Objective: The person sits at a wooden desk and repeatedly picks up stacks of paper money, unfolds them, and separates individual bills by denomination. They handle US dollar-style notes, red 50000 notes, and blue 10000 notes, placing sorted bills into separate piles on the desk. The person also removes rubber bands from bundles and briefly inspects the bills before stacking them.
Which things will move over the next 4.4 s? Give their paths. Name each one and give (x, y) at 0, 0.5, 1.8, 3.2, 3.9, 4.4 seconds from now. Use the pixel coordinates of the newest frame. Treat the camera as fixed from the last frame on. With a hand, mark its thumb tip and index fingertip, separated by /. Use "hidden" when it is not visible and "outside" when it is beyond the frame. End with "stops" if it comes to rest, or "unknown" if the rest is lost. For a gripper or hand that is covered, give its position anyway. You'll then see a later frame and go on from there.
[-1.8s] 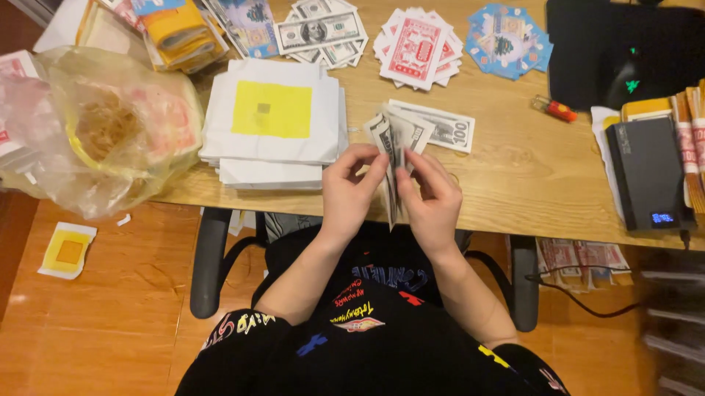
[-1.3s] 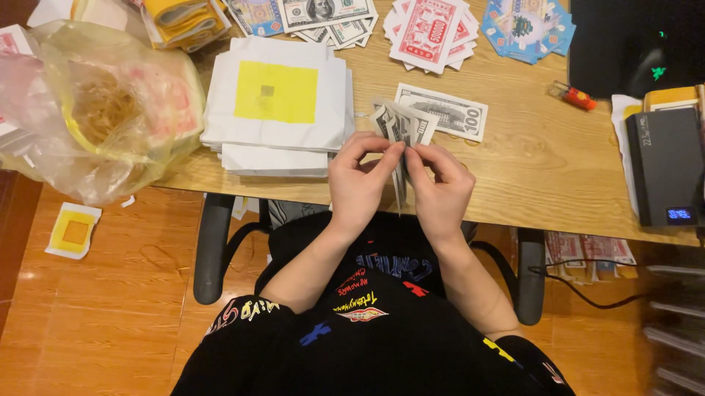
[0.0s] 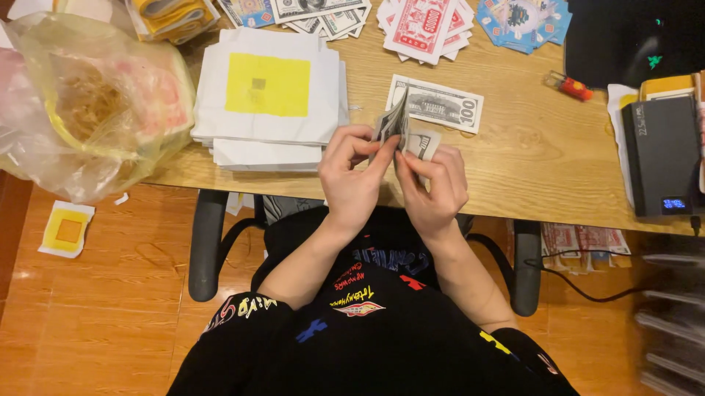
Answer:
stack of dollar-style notes: (401, 134) (404, 132) (395, 135) (330, 138) (325, 142) (320, 143)
thin stack of dollar-style notes: (436, 105) (436, 105) (436, 105) (433, 89) (456, 78) (417, 62)
left hand: (394, 138)/(378, 147) (390, 133)/(384, 133) (381, 131)/(380, 133) (315, 110)/(330, 89) (318, 117)/(328, 95) (319, 117)/(328, 93)
right hand: (398, 144)/(403, 154) (406, 141)/(406, 142) (398, 145)/(396, 136) (454, 110)/(453, 89) (473, 92)/(479, 75) (438, 82)/(437, 59)

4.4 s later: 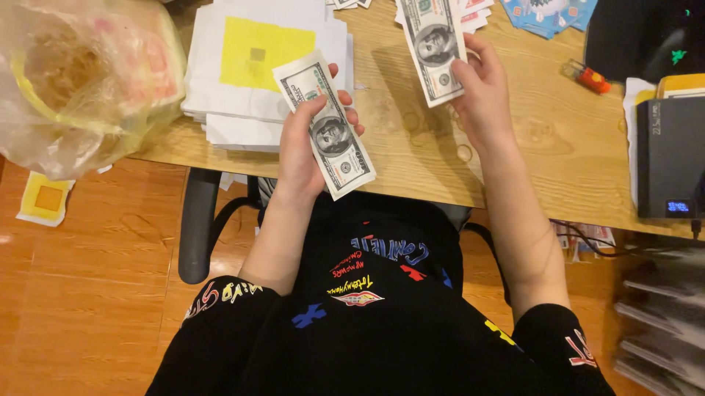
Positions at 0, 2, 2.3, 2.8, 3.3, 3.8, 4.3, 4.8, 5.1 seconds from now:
stack of dollar-style notes: (325, 126) (203, 83) (173, 70) (292, 117) (380, 108) outside outside outside outside
thin stack of dollar-style notes: (434, 42) outside outside outside outside outside hidden hidden hidden
left hand: (325, 98)/(335, 70) (164, 61)/(197, 35) (183, 67)/(202, 38) (315, 118)/(322, 104) (366, 130)/(375, 117) outside outside unknown
right hand: (454, 66)/(455, 39) outside (215, 104)/(225, 110) (313, 103)/(293, 69) (417, 83)/(411, 64) (470, 80)/(463, 69) (482, 77)/(471, 68) (504, 76)/(496, 73) (570, 82)/(579, 59)

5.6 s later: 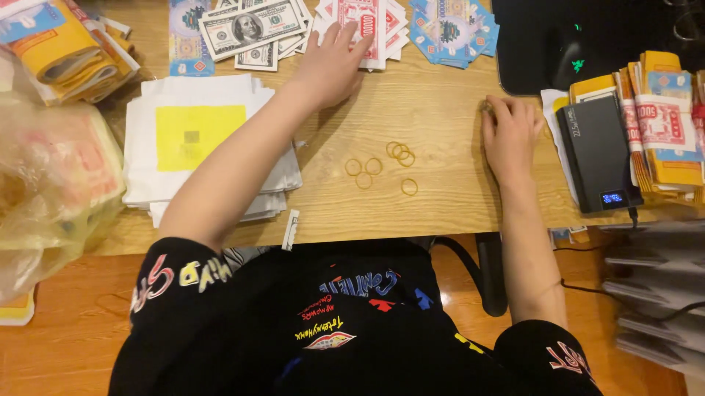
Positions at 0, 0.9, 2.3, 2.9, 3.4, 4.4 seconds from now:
left hand: (359, 75)/(367, 37) (309, 221)/(315, 202) (163, 208)/(157, 193) (313, 221)/(320, 206) (408, 177)/(404, 144) (357, 160)/(356, 158)
right hand: (486, 115)/(487, 102) (353, 201)/(346, 174) (374, 191)/(369, 182) (436, 177)/(434, 165) (451, 178)/(452, 176) (437, 178)/(435, 172)

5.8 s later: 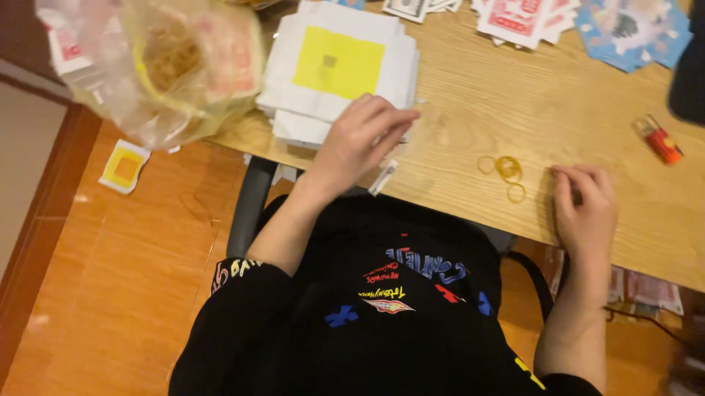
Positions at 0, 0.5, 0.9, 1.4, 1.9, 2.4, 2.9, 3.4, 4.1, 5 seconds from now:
left hand: (408, 125)/(414, 112) (144, 64)/(161, 70) (160, 87)/(155, 96) (208, 137)/(209, 131) (226, 131)/(228, 122) (230, 98)/(214, 111) (233, 102)/(205, 81) (228, 108)/(201, 95) (200, 122)/(203, 118) (183, 125)/(204, 112)

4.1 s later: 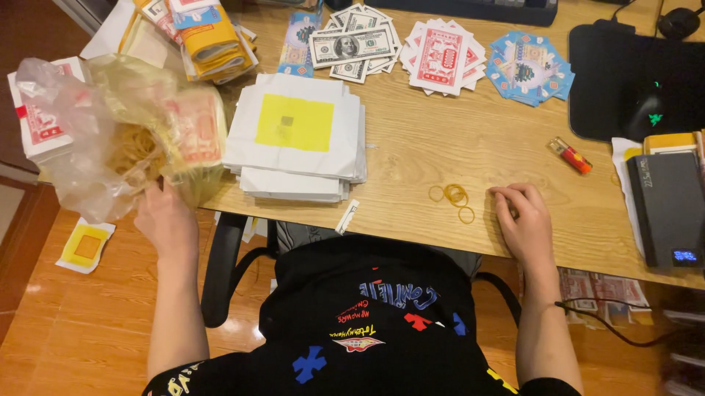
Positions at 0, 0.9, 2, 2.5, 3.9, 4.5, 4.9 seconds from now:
wrapped pack of blue notes: hidden hidden hidden hidden (430, 218) (418, 227) (422, 208)
left hand: (168, 188)/(171, 184) (151, 192)/(172, 178) (156, 185)/(159, 175) (145, 189)/(148, 172) (401, 215)/(409, 196) (411, 225)/(413, 204) (442, 248)/(449, 204)
right hand: (497, 196)/(492, 191) (500, 196)/(493, 192) (503, 194)/(496, 190) (504, 192)/(496, 189) (439, 225)/(448, 210) (427, 242)/(442, 234) (434, 214)/(438, 187)

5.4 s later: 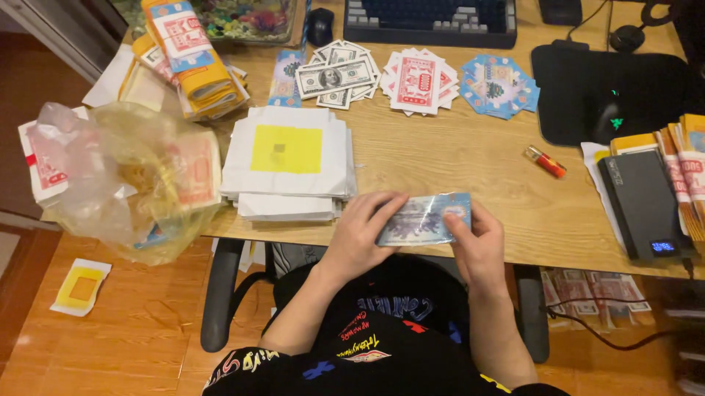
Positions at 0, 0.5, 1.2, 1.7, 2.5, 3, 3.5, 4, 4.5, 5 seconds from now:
wrapped pack of blue notes: (424, 219) (415, 205) (401, 210) (404, 234) (411, 237) (412, 247) (416, 248) (403, 253) (401, 264) (418, 243)
left hand: (405, 239)/(405, 196) (392, 219)/(392, 198) (376, 203)/(377, 211) (403, 232)/(410, 214) (397, 224)/(393, 213) (411, 234)/(413, 204) (409, 227)/(412, 219) (398, 221)/(393, 221) (350, 192)/(350, 191) (417, 234)/(419, 224)
right hand: (446, 215)/(449, 202) (441, 206)/(459, 186) (435, 211)/(451, 179) (415, 229)/(420, 205) (413, 222)/(414, 205) (415, 226)/(416, 228) (415, 218)/(421, 233) (398, 234)/(409, 234) (396, 245)/(402, 241) (416, 223)/(419, 219)

